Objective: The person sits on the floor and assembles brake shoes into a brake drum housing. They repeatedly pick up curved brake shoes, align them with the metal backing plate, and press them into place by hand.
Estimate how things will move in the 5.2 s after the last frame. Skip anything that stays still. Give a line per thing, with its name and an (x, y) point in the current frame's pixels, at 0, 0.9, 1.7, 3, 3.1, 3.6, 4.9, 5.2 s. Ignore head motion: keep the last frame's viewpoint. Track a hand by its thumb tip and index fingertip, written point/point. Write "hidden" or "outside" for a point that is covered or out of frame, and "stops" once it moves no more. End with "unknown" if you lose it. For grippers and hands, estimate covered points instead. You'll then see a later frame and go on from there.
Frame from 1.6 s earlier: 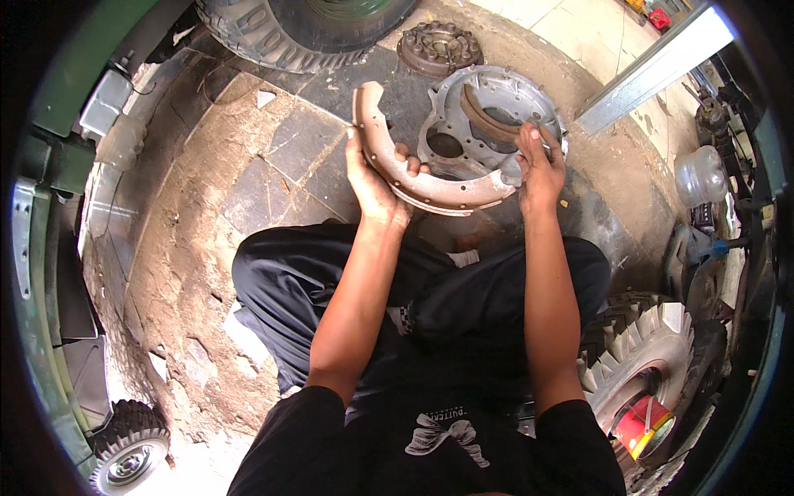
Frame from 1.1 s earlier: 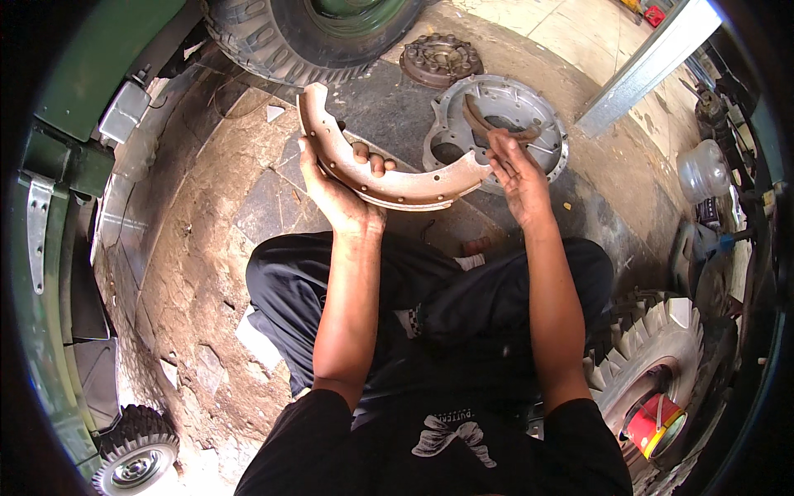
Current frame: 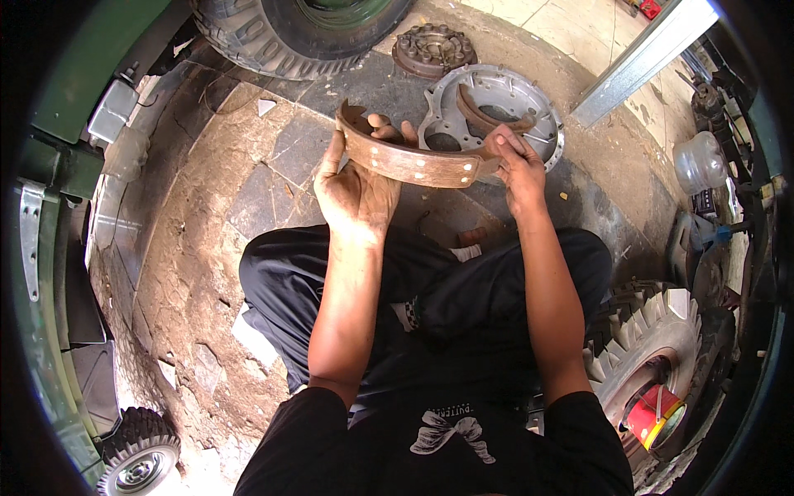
curved rusty brake shoe with riveted lining: (407, 164) (378, 161) (397, 160) (413, 164) (415, 163) (407, 156) (423, 163) (434, 177)
small reddish piece of sandpaper: (499, 141) (495, 145) (420, 197) (470, 166) (472, 165) (463, 159) (473, 160) (480, 153)
left hand: (331, 134)/(354, 111) (318, 159)/(382, 142) (349, 159)/(393, 141) (431, 153)/(431, 154) (444, 159)/(429, 151) (446, 155)/(419, 143) (454, 163)/(439, 152) (455, 179)/(449, 168)
right hand: (500, 136)/(498, 131) (498, 137)/(496, 131) (432, 201)/(422, 179) (481, 162)/(467, 153) (485, 159)/(470, 149) (480, 152)/(461, 151) (476, 152)/(469, 144) (482, 150)/(478, 144)

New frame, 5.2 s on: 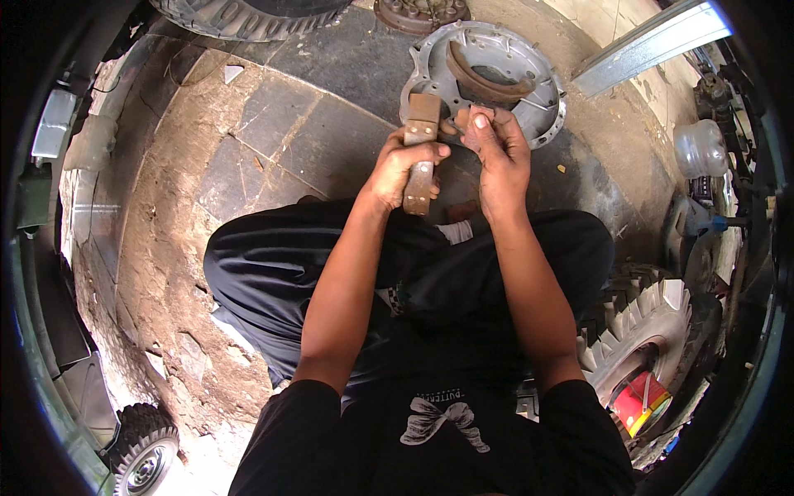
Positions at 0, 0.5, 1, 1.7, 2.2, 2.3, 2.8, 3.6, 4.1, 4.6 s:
curved rusty brake shoe with riveted lining: (421, 146) (465, 153) (460, 156) (436, 124) (420, 125) (421, 125) (427, 126) (431, 132) (432, 133) (438, 134)
small reddish piece of sandpaper: (475, 122) (485, 112) (497, 131) (503, 123) (504, 120) (505, 121) (498, 121) (463, 121) stops
left hand: (446, 150)/(438, 136) (473, 185)/(456, 154) (447, 191)/(442, 152) (433, 145)/(423, 120) (420, 145)/(409, 125) (419, 146)/(408, 125) (426, 147)/(413, 122) (432, 147)/(415, 128) (431, 150)/(417, 128) (434, 152)/(419, 134)
right hand: (478, 118)/(473, 110) (485, 112)/(479, 110) (499, 118)/(493, 116) (511, 113)/(506, 112) (512, 110)/(507, 107) (511, 110)/(506, 107) (501, 110)/(496, 109) (448, 119)/(453, 115) (454, 112)/(460, 108) (457, 114)/(461, 109)

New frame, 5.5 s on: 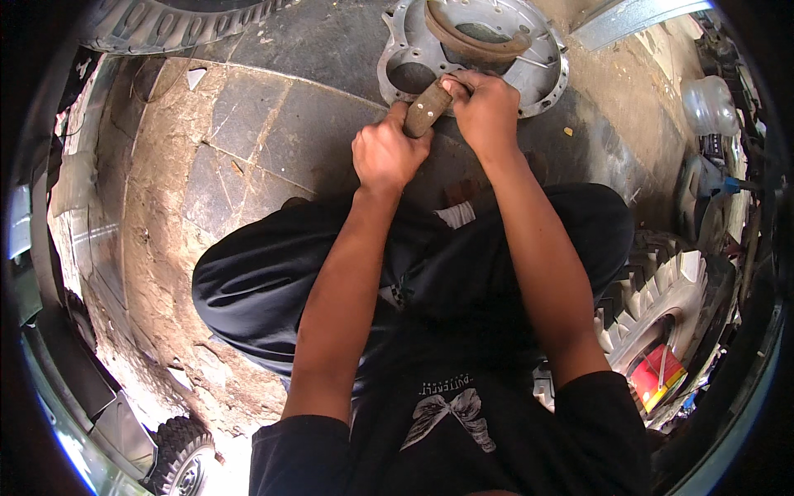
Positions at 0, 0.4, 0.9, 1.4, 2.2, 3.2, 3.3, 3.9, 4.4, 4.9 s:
small reddish piece of sandpaper: (458, 84) (452, 104) (449, 104) (443, 98) (441, 103) (437, 94) (445, 101) (457, 91) (454, 85) (426, 89)
left hand: (425, 128)/(406, 114) (425, 134)/(405, 119) (424, 134)/(404, 116) (422, 131)/(403, 117) (424, 130)/(404, 121) (420, 130)/(400, 110) (418, 129)/(397, 110) (417, 130)/(395, 112) (420, 129)/(396, 110) (410, 122)/(399, 106)
right hand: (443, 84)/(449, 74) (443, 100)/(446, 91) (435, 94)/(440, 86) (430, 98)/(436, 90) (427, 103)/(433, 93) (422, 93)/(428, 83) (430, 103)/(438, 92) (464, 82)/(458, 80) (450, 83)/(450, 79) (400, 124)/(437, 76)

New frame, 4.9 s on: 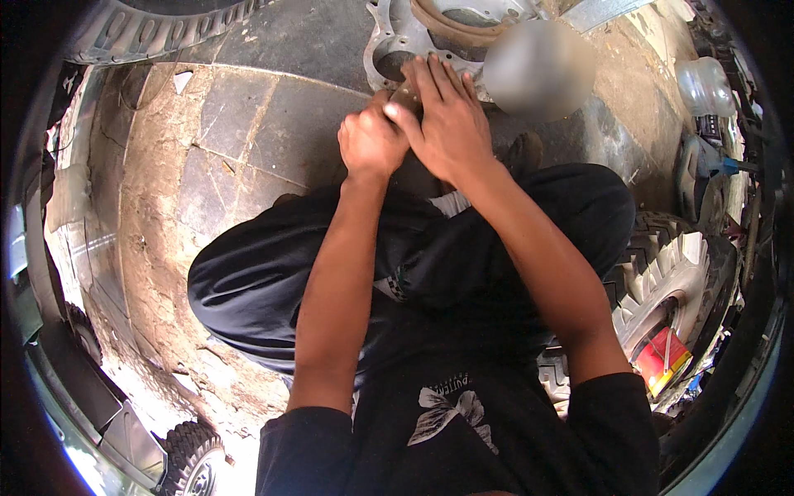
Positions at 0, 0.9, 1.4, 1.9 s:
right hand: (387, 112)/(423, 61) (393, 125)/(427, 66) (389, 131)/(423, 70) (389, 139)/(415, 76)

